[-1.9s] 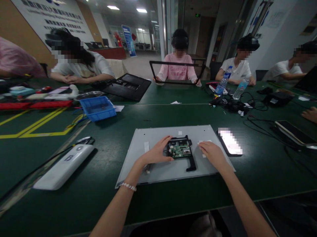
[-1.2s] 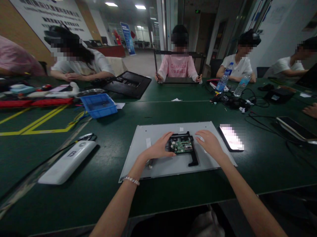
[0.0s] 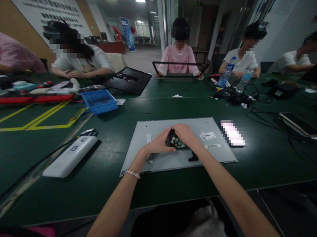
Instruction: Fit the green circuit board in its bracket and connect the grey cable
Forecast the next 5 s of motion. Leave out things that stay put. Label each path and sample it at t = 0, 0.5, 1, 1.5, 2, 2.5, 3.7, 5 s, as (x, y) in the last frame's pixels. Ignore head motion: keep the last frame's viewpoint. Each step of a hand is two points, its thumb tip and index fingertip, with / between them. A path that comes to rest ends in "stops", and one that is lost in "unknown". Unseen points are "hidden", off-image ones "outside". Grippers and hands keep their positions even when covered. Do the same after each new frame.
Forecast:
short white tape strip: (201, 134) (201, 134) (201, 134) (201, 134) (202, 134) (203, 134) (196, 139) (197, 140)
left hand: (174, 150)/(174, 126) (175, 148)/(174, 125) (175, 147)/(174, 125) (174, 146)/(174, 125) (174, 146)/(174, 125) (175, 147)/(175, 125) (176, 151)/(176, 126) (151, 137)/(151, 132)
right hand: (176, 129)/(175, 131) (179, 128)/(177, 130) (191, 133)/(187, 130) (208, 145)/(203, 135) (205, 133)/(203, 132) (203, 136)/(201, 136) (199, 139)/(197, 138) (213, 155)/(207, 154)

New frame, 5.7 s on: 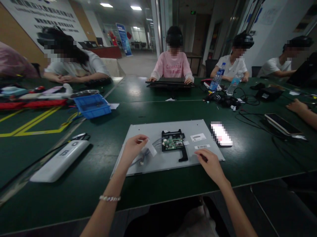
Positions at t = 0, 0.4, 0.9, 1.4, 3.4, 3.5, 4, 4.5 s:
left hand: (148, 141)/(148, 140) (148, 143)/(147, 133) (157, 154)/(156, 143) (157, 153)/(154, 142) (151, 152)/(154, 149) (152, 153)/(155, 148) (156, 157)/(159, 152) (155, 154)/(158, 151)
right hand: (200, 156)/(194, 155) (177, 155)/(169, 148) (219, 145)/(227, 133) (221, 144)/(233, 131) (175, 204)/(152, 203) (177, 164)/(162, 162) (187, 144)/(183, 138) (189, 144)/(184, 140)

